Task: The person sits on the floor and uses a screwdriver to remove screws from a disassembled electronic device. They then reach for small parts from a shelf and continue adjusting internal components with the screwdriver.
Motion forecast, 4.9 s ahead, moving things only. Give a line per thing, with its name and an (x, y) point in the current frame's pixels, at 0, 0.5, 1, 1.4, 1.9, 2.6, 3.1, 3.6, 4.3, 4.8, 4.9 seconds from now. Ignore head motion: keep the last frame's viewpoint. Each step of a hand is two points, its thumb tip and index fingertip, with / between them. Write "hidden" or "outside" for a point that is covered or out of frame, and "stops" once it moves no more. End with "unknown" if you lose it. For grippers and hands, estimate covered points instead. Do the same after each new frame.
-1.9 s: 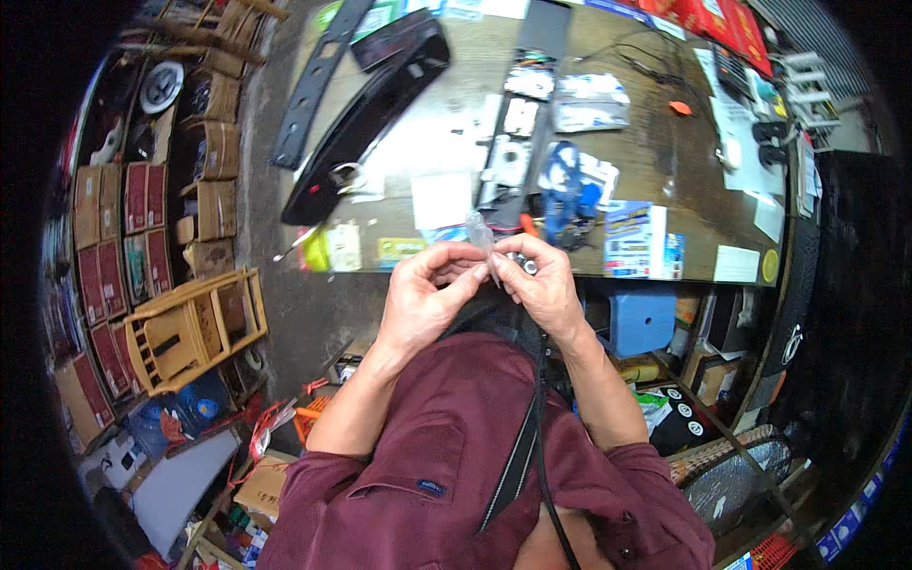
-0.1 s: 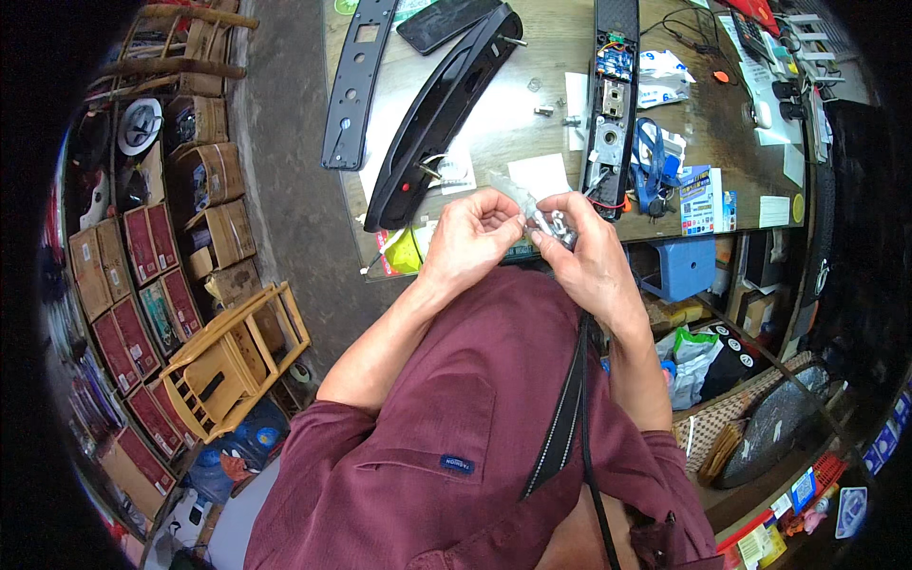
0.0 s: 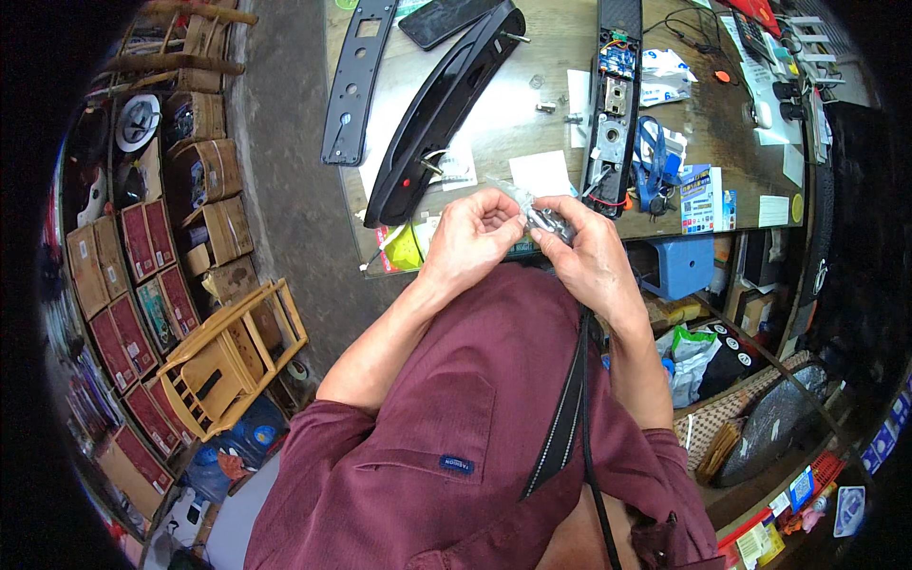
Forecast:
clear plastic bag of screws: (533, 212) (531, 215) (528, 218) (528, 218) (518, 208) (519, 166) stops
left hand: (519, 222)/(518, 220) (521, 224)/(523, 220) (512, 224)/(515, 222) (512, 222)/(515, 221) (513, 208)/(511, 196) (526, 139)/(530, 124) (529, 119)/(525, 105) (528, 110)/(525, 95) (537, 115)/(536, 100) (526, 115)/(524, 100) (523, 112)/(521, 98)
right hand: (540, 230)/(542, 202) (544, 226)/(542, 202) (540, 231)/(537, 203) (542, 233)/(543, 196) (524, 216)/(516, 197) (617, 222)/(616, 206) (627, 212)/(625, 200) stops

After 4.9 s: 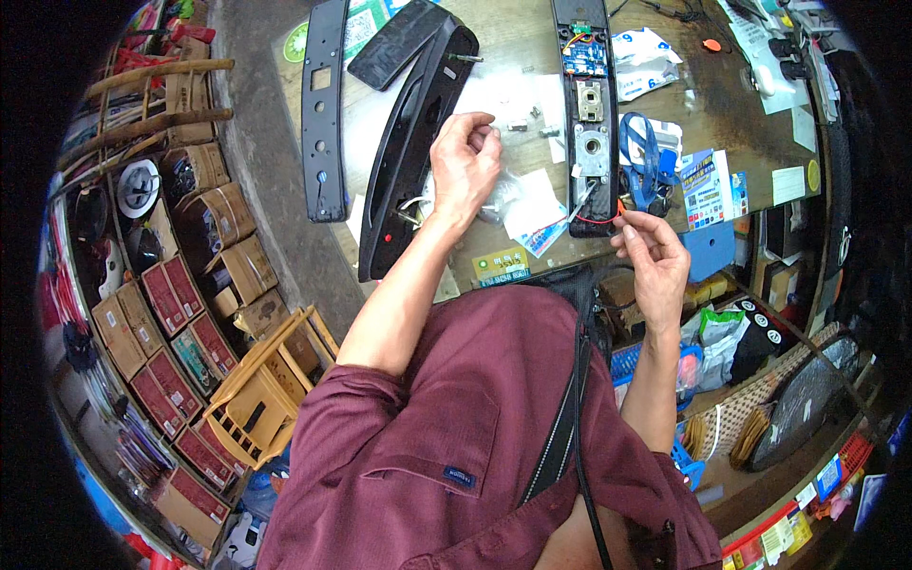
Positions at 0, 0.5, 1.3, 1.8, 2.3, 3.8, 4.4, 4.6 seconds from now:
left hand: (494, 135)/(490, 119) (481, 139)/(474, 123) (286, 186)/(292, 160) (281, 270)/(280, 243) (292, 290)/(289, 257) (210, 471)/(199, 460) (174, 457)/(165, 447) (139, 422)/(131, 411)
right hand: (626, 229)/(623, 214) (624, 236)/(622, 220) (437, 363)/(413, 317) (450, 389)/(424, 348) (482, 408)/(453, 374) (342, 513)/(314, 503) (241, 480)/(221, 472) (186, 439)/(170, 430)

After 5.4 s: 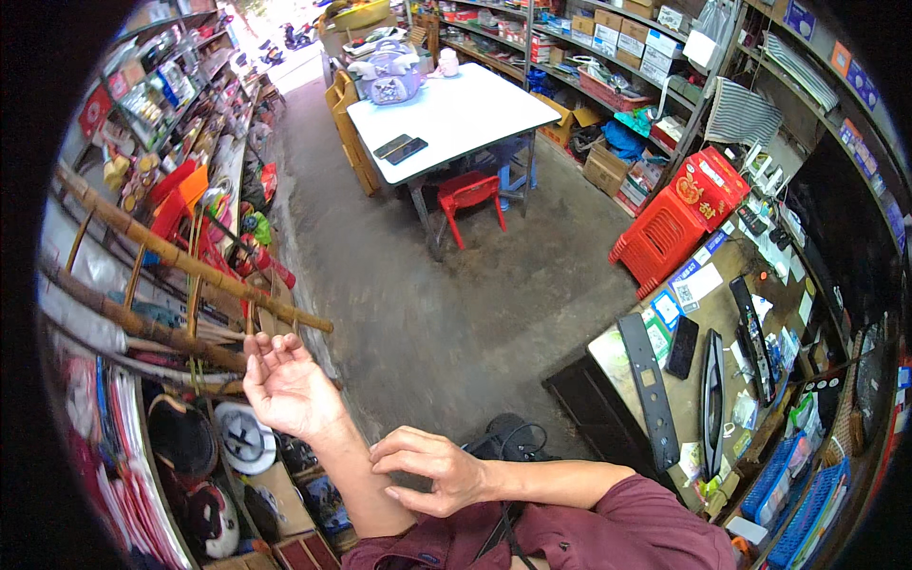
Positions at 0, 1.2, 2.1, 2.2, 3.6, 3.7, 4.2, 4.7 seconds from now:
left hand: (249, 364)/(249, 337) (489, 38)/(492, 35) (531, 30)/(529, 28) (528, 30)/(527, 28) (478, 22)/(476, 22) (479, 26)/(476, 27) (504, 34)/(501, 31) (603, 74)/(604, 73)
right hand: (394, 488)/(378, 461) (513, 80)/(513, 71) (575, 50)/(573, 45) (574, 50)/(571, 45) (510, 28)/(507, 26) (502, 31)/(498, 30) (532, 60)/(531, 64) (601, 98)/(603, 106)

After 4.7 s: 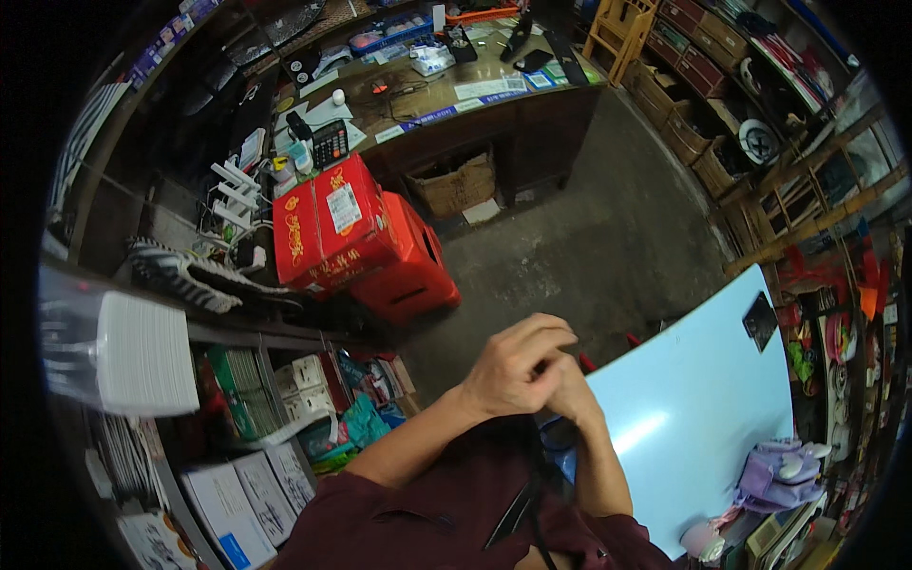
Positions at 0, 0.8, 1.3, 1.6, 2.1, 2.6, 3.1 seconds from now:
small metal cylinder part: hidden hidden (480, 40) (474, 53) (473, 40) (471, 24) (414, 46)
left hand: (560, 361)/(569, 342) (440, 166)/(439, 162) (425, 170)/(422, 171) (480, 231)/(481, 231) (519, 241)/(519, 239) (540, 251)/(539, 250) (531, 299)/(529, 299)
right hand: (525, 372)/(523, 353) (520, 78)/(521, 82) (491, 40)/(487, 43) (479, 54)/(474, 56) (479, 54)/(477, 55) (476, 28)/(470, 24) (418, 56)/(406, 43)

